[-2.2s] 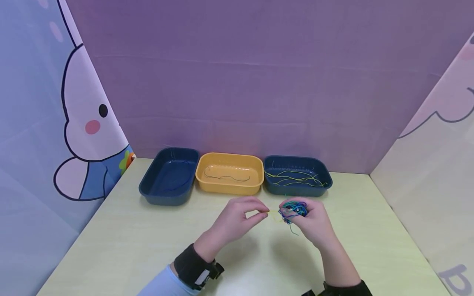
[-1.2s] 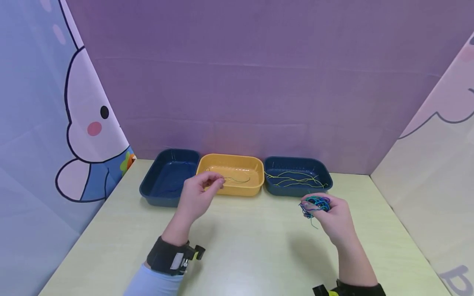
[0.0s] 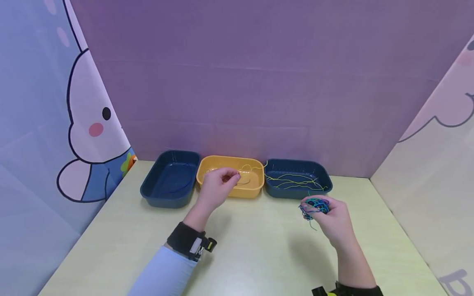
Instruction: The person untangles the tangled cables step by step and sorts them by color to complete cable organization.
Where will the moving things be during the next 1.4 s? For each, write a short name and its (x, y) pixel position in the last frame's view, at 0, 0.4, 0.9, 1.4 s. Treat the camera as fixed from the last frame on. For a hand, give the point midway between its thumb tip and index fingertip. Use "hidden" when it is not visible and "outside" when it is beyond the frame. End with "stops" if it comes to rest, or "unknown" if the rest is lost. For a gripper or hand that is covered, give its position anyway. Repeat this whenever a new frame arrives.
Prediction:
thin yellow cable: (252, 168) (266, 168) (279, 172) (285, 180)
left hand: (237, 174) (253, 172) (268, 175) (274, 180)

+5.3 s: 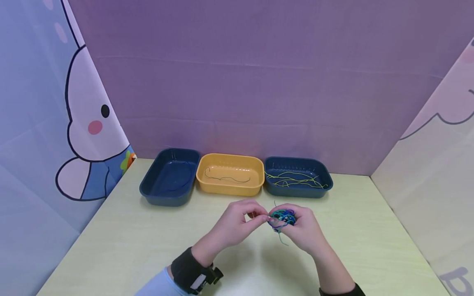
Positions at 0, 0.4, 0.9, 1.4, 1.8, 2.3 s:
tangled bundle of colored cables: (283, 218) (285, 216) (296, 211) (303, 208) (312, 205) (320, 203)
thin green cable: (272, 217) (269, 214) (265, 199) (255, 184) (220, 171) (220, 169)
thin blue cable: hidden (270, 224) (274, 219) (281, 216) (290, 212) (297, 209)
left hand: (265, 214) (262, 211) (247, 196) (229, 182) (205, 169) (195, 165)
right hand: (267, 214) (269, 213) (280, 207) (288, 205) (297, 202) (305, 199)

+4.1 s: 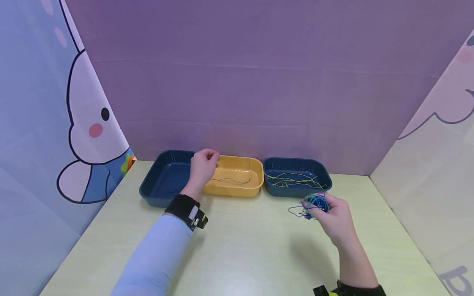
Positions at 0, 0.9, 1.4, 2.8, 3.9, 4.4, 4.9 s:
tangled bundle of colored cables: (315, 204) (314, 205) (314, 205) (308, 207) (295, 211) (293, 212) (298, 208)
thin green cable: (222, 169) (231, 176) (231, 172) stops
thin blue cable: (293, 210) (293, 210) (292, 211) (286, 212) (273, 217) (271, 218) (269, 216)
left hand: (218, 154) (218, 165) (219, 160) (232, 179) (267, 215) (264, 215) (253, 207)
right hand: (299, 200) (298, 200) (298, 200) (292, 203) (279, 207) (278, 208) (284, 206)

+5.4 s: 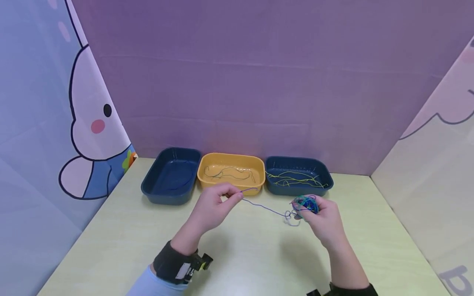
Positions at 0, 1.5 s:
tangled bundle of colored cables: (306, 205) (322, 202)
thin blue cable: (266, 208) (222, 171)
left hand: (239, 193) (204, 169)
right hand: (291, 201) (305, 196)

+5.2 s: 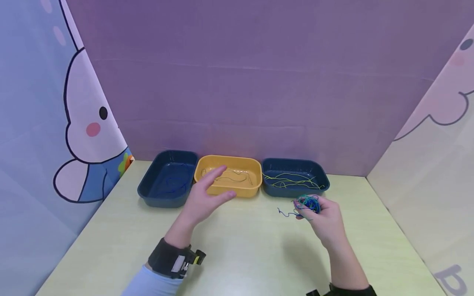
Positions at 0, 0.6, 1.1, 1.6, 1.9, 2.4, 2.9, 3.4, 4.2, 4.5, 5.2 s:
tangled bundle of colored cables: (308, 205) (298, 207) (294, 209) (294, 209) (297, 208) (303, 205) (310, 204) (316, 202) (338, 199) (334, 199) (329, 200)
thin blue cable: (286, 214) (277, 217) (275, 220) (272, 218) (270, 216) (269, 214) (267, 208) (260, 202) (229, 172) (231, 181) (231, 184)
left hand: (229, 177) (260, 205) (263, 217) (259, 215) (254, 213) (246, 213) (237, 208) (223, 199) (192, 180) stops
right hand: (291, 200) (283, 203) (279, 206) (278, 205) (281, 204) (288, 199) (294, 196) (302, 194) (322, 188) (318, 189) (312, 192)

